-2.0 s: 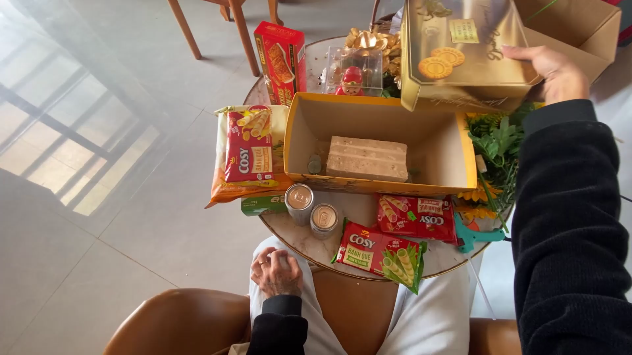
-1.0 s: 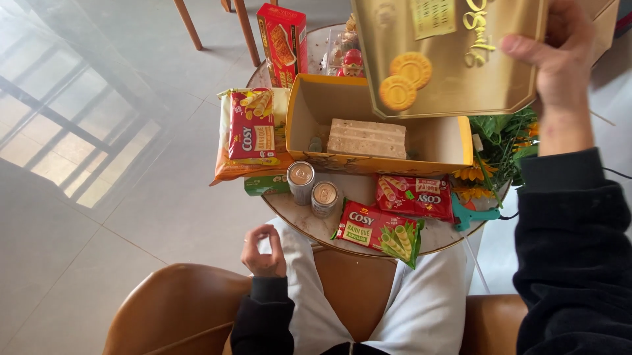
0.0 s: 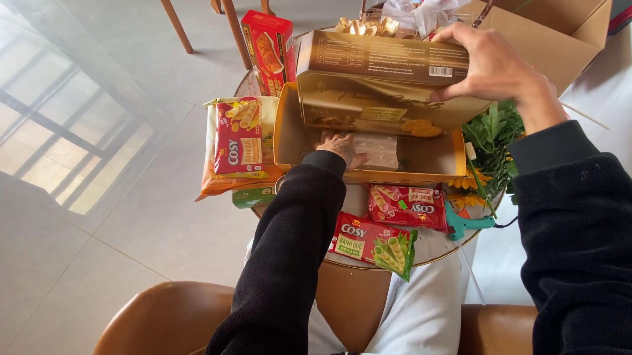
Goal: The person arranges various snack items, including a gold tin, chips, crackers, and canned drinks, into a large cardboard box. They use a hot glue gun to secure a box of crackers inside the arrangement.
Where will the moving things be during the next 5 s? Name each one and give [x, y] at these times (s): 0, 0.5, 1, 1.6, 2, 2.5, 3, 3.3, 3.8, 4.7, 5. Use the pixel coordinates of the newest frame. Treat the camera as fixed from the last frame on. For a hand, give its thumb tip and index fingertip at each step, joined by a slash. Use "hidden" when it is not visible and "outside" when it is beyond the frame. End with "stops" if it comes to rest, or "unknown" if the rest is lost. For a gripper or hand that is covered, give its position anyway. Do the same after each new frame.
gold biscuit tin: [387, 81] [375, 88] [368, 85] [375, 85] [390, 80] [392, 80] [362, 87] stops
red and yellow Cosy wafer pack: [239, 138] [239, 138] [239, 138] [239, 138] [239, 138] [239, 138] [239, 138] [239, 138] [239, 138] [239, 129] [218, 128]
left hand: [374, 154]/[350, 134] [373, 163]/[350, 160] [368, 165]/[350, 160] [366, 165]/[348, 154] [368, 163]/[345, 158] [366, 162]/[344, 157] [363, 160]/[344, 157] [361, 155]/[343, 155] [312, 124]/[306, 117] [264, 154]/[213, 116] [239, 139]/[190, 126]
right hand: [434, 104]/[435, 44] [414, 94]/[414, 40] [402, 79]/[395, 26] [400, 90]/[412, 32] [429, 89]/[442, 44] [433, 86]/[444, 46] [379, 78]/[388, 27] [416, 60]/outside [447, 66]/[479, 31] [467, 276]/[465, 276] [458, 282]/[458, 281]

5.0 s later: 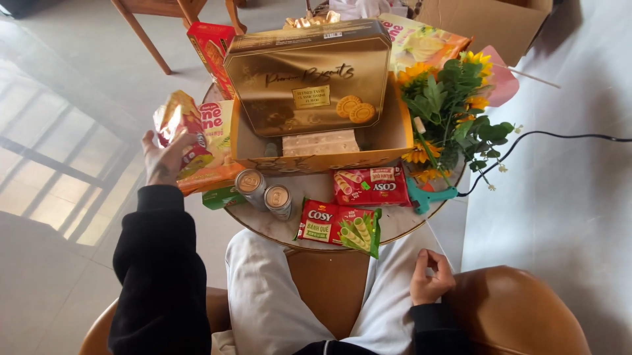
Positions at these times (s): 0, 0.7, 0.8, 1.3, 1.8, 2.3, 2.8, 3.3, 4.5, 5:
red and yellow Cosy wafer pack: [182, 131] [213, 93] [224, 105] [255, 121] [260, 129] [264, 123] [281, 115] [265, 125] [258, 124] [258, 124]
One One rice cracker bag: [217, 140] [217, 140] [217, 140] [217, 140] [217, 140] [217, 140] [217, 140] [217, 140] [194, 144] [193, 141]
left hand: [196, 137]/[151, 131] [218, 100]/[199, 90] [230, 110]/[194, 82] [254, 121]/[241, 98] [251, 125]/[232, 127] [253, 114]/[249, 113] [282, 117]/[268, 107] [263, 115]/[244, 106] [185, 150]/[186, 168] [184, 150]/[179, 164]
right hand: [426, 254]/[425, 253] [420, 251]/[420, 250] [418, 251]/[420, 250] [417, 249]/[418, 250] stops

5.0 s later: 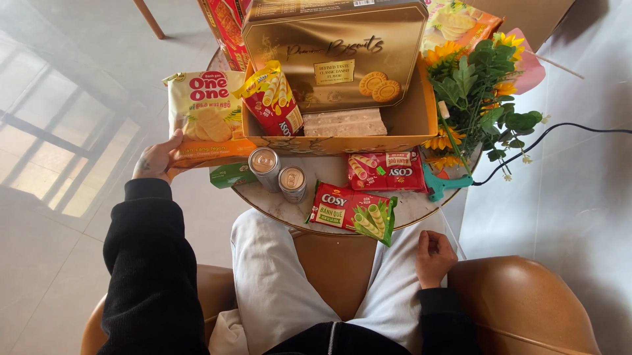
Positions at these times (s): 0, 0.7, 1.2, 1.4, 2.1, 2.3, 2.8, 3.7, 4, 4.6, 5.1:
One One rice cracker bag: [209, 116] [205, 112] [113, 57] [118, 62] [399, 191] [474, 100] [438, 39] [404, 72] [405, 71] [397, 68] [397, 68]
white and green AFC cracker box: [232, 175] [232, 175] [232, 175] [232, 175] [232, 175] [232, 175] [232, 175] [232, 175] [232, 175] [222, 135] [199, 128]
left hand: [189, 126]/[181, 141] [191, 127]/[189, 132] [110, 115]/[111, 108] [113, 126]/[109, 103] [337, 234]/[337, 201] [276, 211]/[278, 195] [282, 244]/[283, 250] [299, 265]/[299, 270] [300, 264]/[301, 268] [220, 154]/[214, 171] [188, 152]/[194, 155]
right hand: [426, 232]/[425, 234] [425, 234]/[424, 233] [424, 234]/[425, 233] [426, 228]/[424, 227] [454, 178]/[461, 145] [558, 89]/[550, 61] [479, 34]/[500, 5] [429, 71]/[460, 49] [432, 73]/[459, 50] [498, 119]/[509, 118] [504, 143]/[505, 143]

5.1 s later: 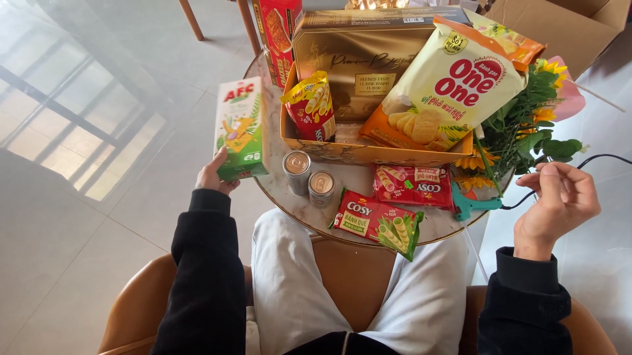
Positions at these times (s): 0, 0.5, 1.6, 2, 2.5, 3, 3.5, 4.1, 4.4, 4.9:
red and yellow Cosy wafer pack: [311, 107] [311, 107] [300, 114] [315, 103] [234, 49] [169, 21] [278, 32] [444, 86] [441, 101] [435, 103]
white and green AFC cracker box: [242, 126] [232, 71] [322, 65] [362, 66] [307, 66] [291, 90] [309, 93] stops
left hand: [227, 148]/[231, 151] [283, 149]/[276, 137] [311, 90]/[302, 77] [322, 100]/[308, 79] [230, 52]/[203, 40] [150, 20]/[111, 26] [259, 48]/[220, 20] [352, 44]/outside [321, 53]/[321, 4] [317, 38]/outside
right hand: [547, 168]/[547, 168] [411, 151]/[416, 106] [328, 116]/[353, 73] [351, 111]/[377, 74] [314, 111]/[337, 81] [310, 129]/[329, 101] [349, 91]/[353, 76] [436, 93]/[455, 65] [440, 106]/[456, 84] [439, 107]/[457, 91]

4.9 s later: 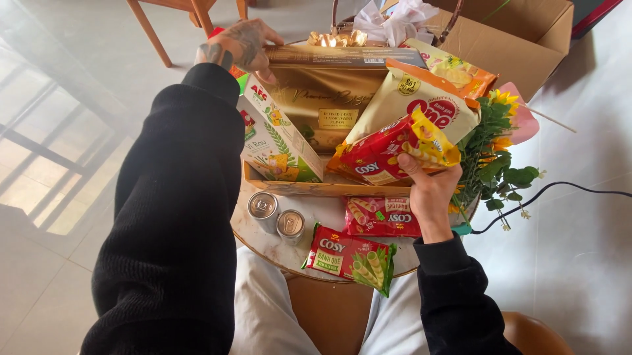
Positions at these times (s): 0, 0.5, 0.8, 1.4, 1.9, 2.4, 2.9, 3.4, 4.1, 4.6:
red and yellow Cosy wafer pack: [397, 148] [352, 152] [333, 163] stops
red plain crackers box: [217, 35] [217, 35] [217, 35] [217, 35] [217, 35] [220, 51] [232, 60] [146, 34] [316, 59] [348, 97]
left hand: [277, 82]/[282, 43] [277, 77]/[284, 38] [281, 71]/[280, 37] [191, 136]/[190, 134] [233, 167]/[234, 160] [188, 69]/[213, 21] [228, 80]/[229, 43] [84, 28]/[71, 26] [249, 25]/outside [307, 56]/[276, 0]
right hand: [401, 155]/[417, 136] [346, 163]/[357, 134] [332, 178]/[339, 149] [372, 200]/[386, 169] [394, 196]/[395, 188] [387, 197]/[393, 190] [385, 194]/[390, 188] [389, 203]/[396, 187] [452, 291]/[455, 290] [426, 283]/[426, 279]

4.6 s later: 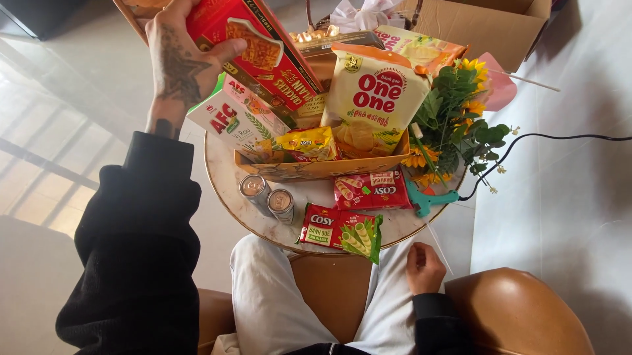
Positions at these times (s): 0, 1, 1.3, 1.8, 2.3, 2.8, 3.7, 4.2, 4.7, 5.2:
red plain crackers box: [259, 54] [284, 68] [285, 66] [306, 64] [302, 67] [309, 68] [292, 72] stops
left hand: [248, 37]/outside [282, 35]/outside [279, 36]/[263, 0] [310, 41]/[303, 42] [302, 33]/outside [312, 41]/outside [184, 134]/[179, 130] [239, 155]/[240, 154] [230, 160]/[234, 158] [236, 163]/[238, 164]
right hand: [414, 249]/[414, 246] [413, 249]/[413, 244] [412, 248]/[412, 245] [412, 246]/[412, 244] [413, 248]/[413, 244] [411, 247]/[411, 245] [419, 224]/[422, 222] [383, 168]/[403, 145] [370, 173]/[391, 146] [349, 257]/[346, 212]

